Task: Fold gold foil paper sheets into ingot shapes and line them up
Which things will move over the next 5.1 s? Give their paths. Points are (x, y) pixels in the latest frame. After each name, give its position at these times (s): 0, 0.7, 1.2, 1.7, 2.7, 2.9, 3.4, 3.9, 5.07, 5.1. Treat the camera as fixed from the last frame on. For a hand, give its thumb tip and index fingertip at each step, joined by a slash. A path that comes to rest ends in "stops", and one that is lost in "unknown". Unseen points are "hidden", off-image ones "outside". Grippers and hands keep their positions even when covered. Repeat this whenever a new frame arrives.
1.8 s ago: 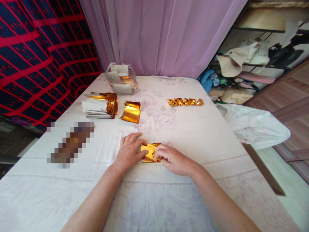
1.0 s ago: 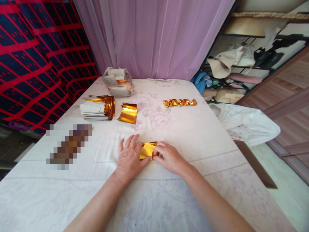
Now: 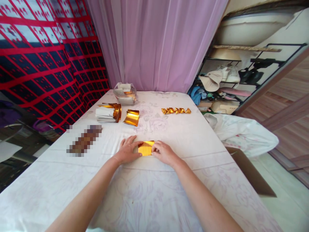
left hand: (140, 154)/(142, 143) (141, 154)/(142, 142) (141, 155)/(143, 142) (139, 155)/(141, 143) (137, 155)/(141, 144) (136, 155)/(141, 144) (135, 156)/(141, 144) (132, 157)/(141, 144) (139, 152)/(138, 138) (139, 152)/(138, 138)
right hand: (154, 153)/(153, 153) (146, 165)/(146, 153) (144, 159)/(144, 145) (148, 158)/(151, 145) (156, 170)/(155, 155) (153, 163)/(153, 150) (148, 171)/(145, 157) (151, 160)/(150, 157) (150, 148)/(150, 148) (150, 147)/(151, 148)

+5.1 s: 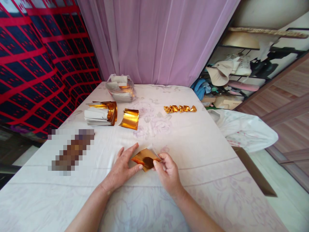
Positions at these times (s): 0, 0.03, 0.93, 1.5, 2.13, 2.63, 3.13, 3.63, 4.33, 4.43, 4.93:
gold foil paper sheet: (146, 159) (146, 159) (148, 164) stops
left hand: (141, 164)/(139, 145) (141, 164)/(139, 145) (141, 160)/(140, 154) (139, 159)/(139, 155) (138, 157)/(140, 155) (140, 156)/(143, 156) (140, 161)/(142, 156) stops
right hand: (154, 160)/(155, 160) (155, 160)/(156, 159) (157, 157)/(156, 160) (157, 158)/(156, 161) (158, 157)/(157, 161) (157, 155)/(156, 159) (153, 158)/(157, 148) (156, 170)/(156, 146) (147, 187)/(140, 171) (148, 189)/(140, 172) (144, 190)/(137, 173)

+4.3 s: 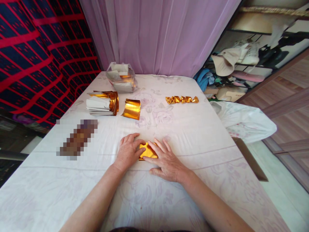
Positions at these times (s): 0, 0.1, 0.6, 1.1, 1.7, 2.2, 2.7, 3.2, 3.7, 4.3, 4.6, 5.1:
left hand: (143, 148)/(145, 144) (143, 148)/(145, 144) (143, 148)/(144, 143) (144, 148)/(145, 144) (143, 149)/(145, 144) (143, 149)/(145, 144) (146, 155)/(144, 145) (146, 158)/(144, 145) (145, 157)/(144, 145) (143, 159)/(144, 145) stops
right hand: (149, 171)/(142, 158) (150, 173)/(142, 158) (146, 174)/(140, 159) (148, 178)/(142, 164) (153, 175)/(148, 161) (150, 178)/(145, 162) (155, 172)/(151, 157) (157, 173)/(152, 159) (163, 172)/(162, 160) (158, 172)/(156, 161) (160, 171)/(159, 162) (155, 174)/(152, 160)

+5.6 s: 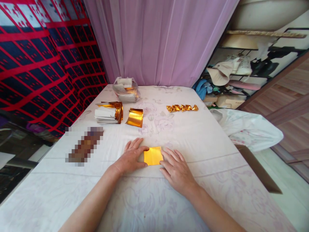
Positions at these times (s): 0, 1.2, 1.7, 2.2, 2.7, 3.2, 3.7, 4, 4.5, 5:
left hand: (144, 165)/(148, 150) (149, 160)/(149, 159) (146, 155)/(145, 157) (147, 154)/(145, 152) (153, 164)/(157, 159) (156, 170)/(157, 159) stops
right hand: (161, 167)/(159, 164) (160, 160)/(157, 160) (163, 156)/(161, 158) (162, 154)/(162, 157) (162, 154)/(162, 157) (162, 154)/(163, 156) (162, 154)/(163, 156) (162, 154)/(162, 155) (162, 154)/(162, 156) (161, 156)/(162, 156)

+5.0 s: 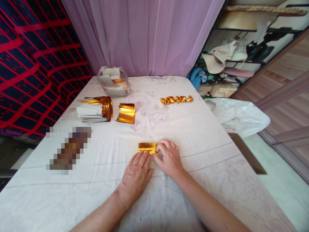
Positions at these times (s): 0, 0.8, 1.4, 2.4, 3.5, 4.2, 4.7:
left hand: (152, 167)/(151, 156) (151, 167)/(153, 155) (143, 169)/(143, 156) (147, 169)/(145, 153) (147, 169)/(147, 155) (137, 156)/(135, 146) (135, 156)/(136, 156)
right hand: (156, 153)/(157, 152) (153, 164)/(152, 150) (153, 164)/(152, 150) (155, 163)/(153, 149) (149, 168)/(148, 152) (155, 155)/(155, 148) (157, 155)/(155, 154)

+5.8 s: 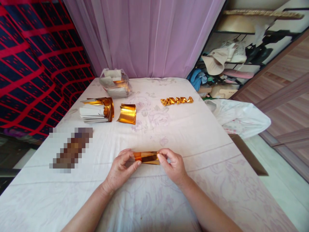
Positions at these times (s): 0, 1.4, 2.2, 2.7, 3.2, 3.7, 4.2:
gold foil paper sheet: (146, 158) (145, 156) (148, 157) (148, 155) (147, 152) (147, 149) (147, 148)
left hand: (139, 160)/(137, 160) (138, 155)/(135, 147) (137, 155)/(140, 145) (146, 167)/(149, 158) (145, 165)/(147, 157) (141, 161)/(148, 152) (154, 175)/(155, 160)
right hand: (160, 154)/(158, 157) (160, 154)/(156, 148) (157, 150)/(157, 153) (159, 152)/(156, 150) (157, 158)/(153, 158) (156, 153)/(156, 156) (157, 153)/(156, 155)

